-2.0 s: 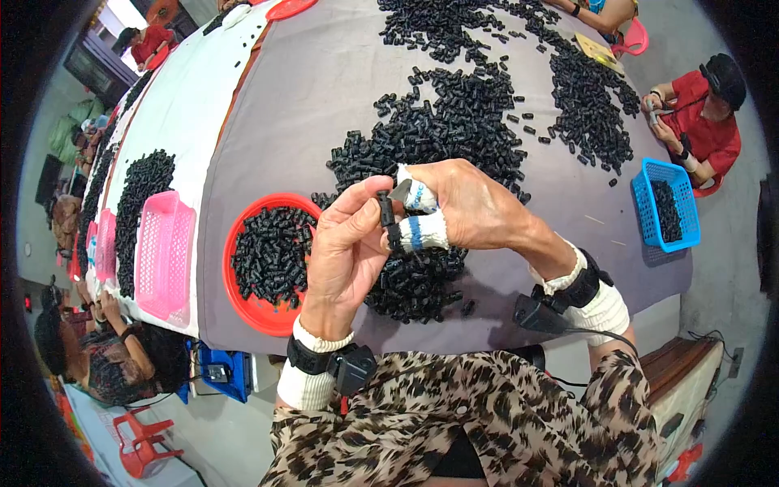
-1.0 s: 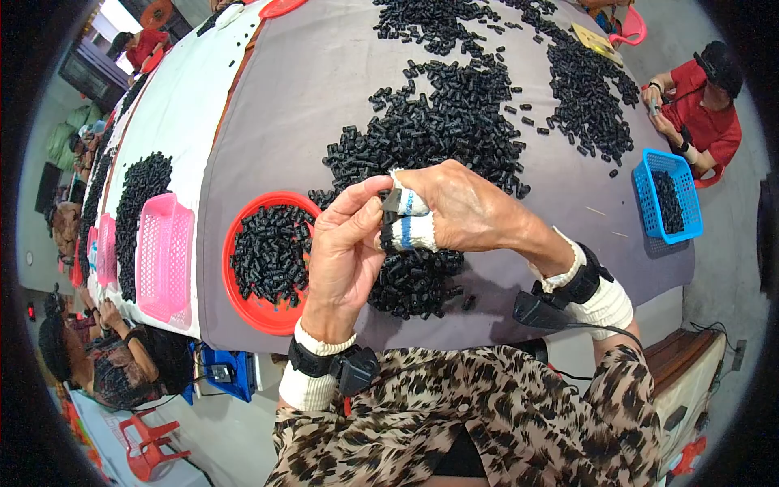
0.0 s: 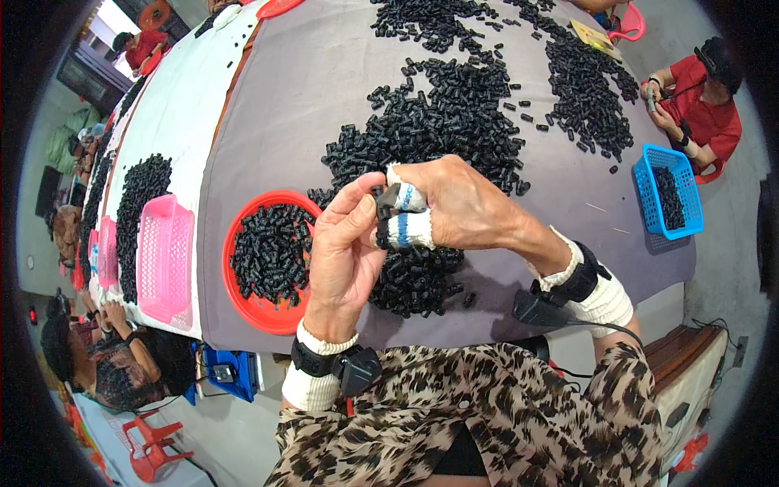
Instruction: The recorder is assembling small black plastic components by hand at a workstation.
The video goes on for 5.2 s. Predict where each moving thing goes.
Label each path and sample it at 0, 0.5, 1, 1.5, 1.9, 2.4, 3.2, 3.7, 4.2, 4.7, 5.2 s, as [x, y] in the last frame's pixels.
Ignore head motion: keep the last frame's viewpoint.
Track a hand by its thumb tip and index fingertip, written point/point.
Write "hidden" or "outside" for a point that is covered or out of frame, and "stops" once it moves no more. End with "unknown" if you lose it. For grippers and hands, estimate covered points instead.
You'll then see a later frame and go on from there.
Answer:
small metal trimming blade: [389, 196] [409, 185] [383, 196] [381, 209] [415, 154] [451, 171] [362, 182] [366, 186] [373, 190] [376, 202] [382, 191]
small black plastic component: [382, 211] [395, 224] [378, 214] [378, 224] hidden hidden hidden hidden hidden hidden hidden
small black plastic component: [470, 300] [470, 300] [470, 300] [470, 300] [470, 300] [438, 276] [342, 206] [354, 206] [362, 211] [370, 217] [374, 213]
left hand: [365, 199]/[375, 174] [382, 201]/[389, 183] [357, 204]/[369, 184] [361, 209]/[370, 191] [319, 230]/[318, 211] [458, 307]/[467, 296] [325, 203]/[335, 173] [338, 199]/[346, 172] [343, 203]/[355, 174] [352, 199]/[361, 176] [353, 203]/[366, 178]
right hand: [389, 231]/[399, 201] [397, 222]/[415, 199] [383, 235]/[399, 210] [377, 243]/[392, 218] [407, 197]/[422, 185] [443, 200]/[455, 197] [355, 235]/[376, 203] [363, 229]/[379, 201] [368, 231]/[392, 202] [374, 232]/[397, 208] [382, 238]/[396, 210]

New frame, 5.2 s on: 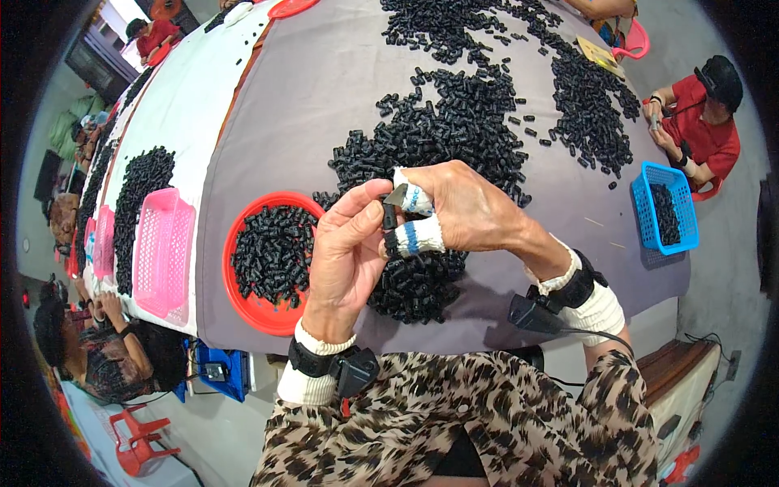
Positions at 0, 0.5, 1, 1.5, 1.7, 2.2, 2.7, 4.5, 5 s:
small metal trimming blade: [397, 195] [396, 203] [403, 191] [413, 192] [426, 185] [433, 184] [431, 186] [419, 174] [412, 182]
small black plastic component: [389, 215] [391, 218] [389, 207] [396, 205] [395, 201] [399, 198] [404, 201] hidden hidden
small black plastic component: hidden hidden hidden hidden hidden hidden hidden [379, 201] [362, 197]
left hand: [369, 205]/[382, 182] [372, 204]/[383, 181] [370, 202]/[380, 179] [367, 200]/[378, 179] [372, 194]/[383, 176] [375, 196]/[385, 173] [391, 197]/[394, 176] [364, 209]/[364, 193] [343, 201]/[345, 174]
right hand: [395, 241]/[408, 214] [392, 235]/[410, 212] [393, 235]/[407, 209] [397, 225]/[411, 198] [403, 215]/[413, 193] [406, 217]/[410, 201] [407, 219]/[417, 203] [403, 206]/[401, 190] [376, 218]/[378, 192]

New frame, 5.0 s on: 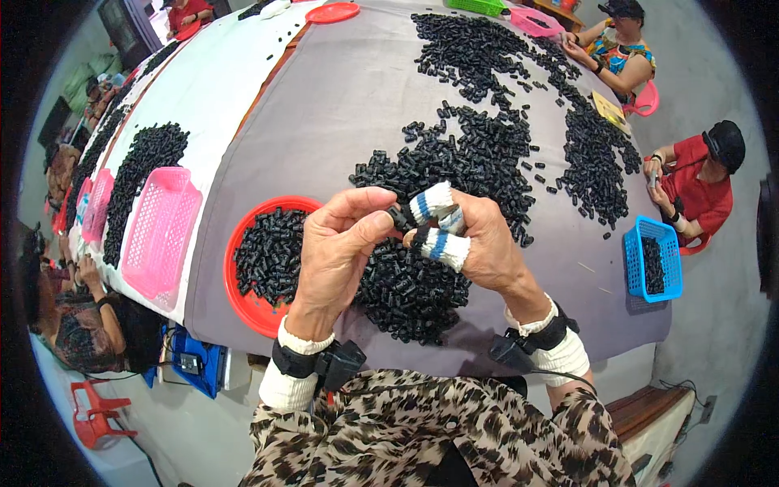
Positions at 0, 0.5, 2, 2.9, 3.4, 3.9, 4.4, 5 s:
small metal trimming blade: [447, 213] [454, 212] [451, 218] [422, 228] [421, 234] [428, 227] [429, 231] [429, 237]
small black plastic component: [399, 219] [401, 221] [408, 231] [417, 243] [416, 249] stops
left hand: [383, 219]/[386, 195] [375, 219]/[383, 204] [395, 228]/[404, 202] [402, 230]/[412, 212] stops
right hand: [410, 240]/[413, 217] [420, 234]/[421, 208] [420, 250]/[434, 225] [415, 265]/[436, 237] [416, 265]/[433, 244] [424, 265]/[440, 243] stops

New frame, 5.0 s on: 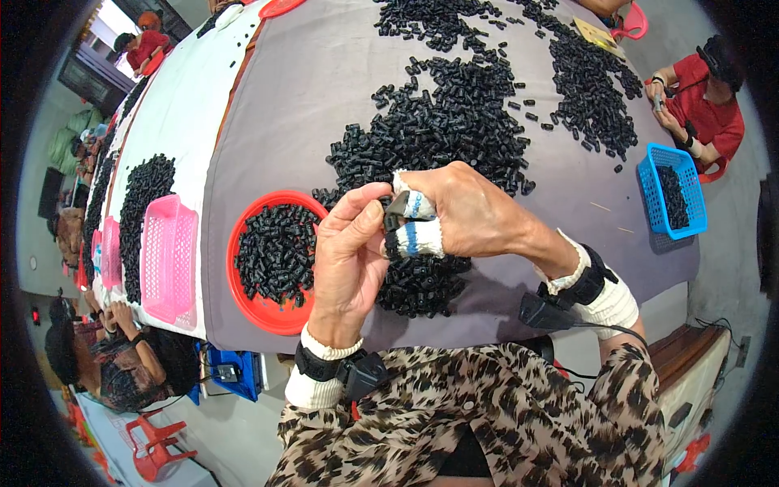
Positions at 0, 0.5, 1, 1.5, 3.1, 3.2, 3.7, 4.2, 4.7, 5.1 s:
small metal trimming blade: [398, 205] [396, 200] [398, 209] [404, 187] [393, 191] [395, 194] [394, 200] [426, 162] [446, 169] [448, 174]
small black plastic component: [391, 219] [391, 218] [390, 210] [389, 202] [387, 209] [389, 210] [392, 213] hidden hidden hidden
left hand: [371, 204]/[380, 184] [372, 205]/[380, 185] [373, 201]/[380, 182] [383, 205]/[385, 183] [368, 203]/[377, 178] [372, 202]/[378, 176] [375, 204]/[379, 180] [270, 231]/[266, 216] [429, 285]/[437, 262] [424, 234]/[423, 221]
right hand: [394, 239]/[416, 211] [397, 237]/[418, 210] [399, 234]/[417, 215] [397, 228]/[417, 199] [393, 232]/[411, 204] [394, 234]/[416, 207] [397, 235]/[403, 205] [418, 195]/[426, 193] [440, 199]/[451, 195] [446, 200]/[457, 197]

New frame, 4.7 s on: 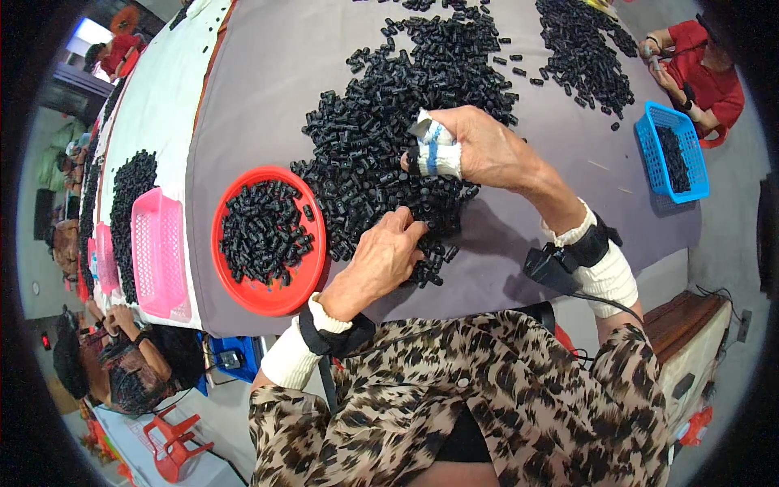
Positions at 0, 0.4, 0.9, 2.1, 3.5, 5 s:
small metal trimming blade: [420, 128] [423, 133] [345, 141] [364, 134] [390, 137] [364, 156]
small black plastic component: hidden [404, 195] [320, 165] [331, 165] [347, 158] [363, 175]
left hand: [416, 254]/[422, 228] [405, 200]/[403, 187] [292, 158]/[309, 128] [301, 158]/[312, 136] [324, 161]/[339, 121] [339, 162]/[357, 134]
right hand: [415, 160]/[428, 155] [423, 161]/[435, 157] [337, 199]/[348, 163] [344, 190]/[359, 154] [373, 171]/[386, 144] [364, 200]/[381, 166]

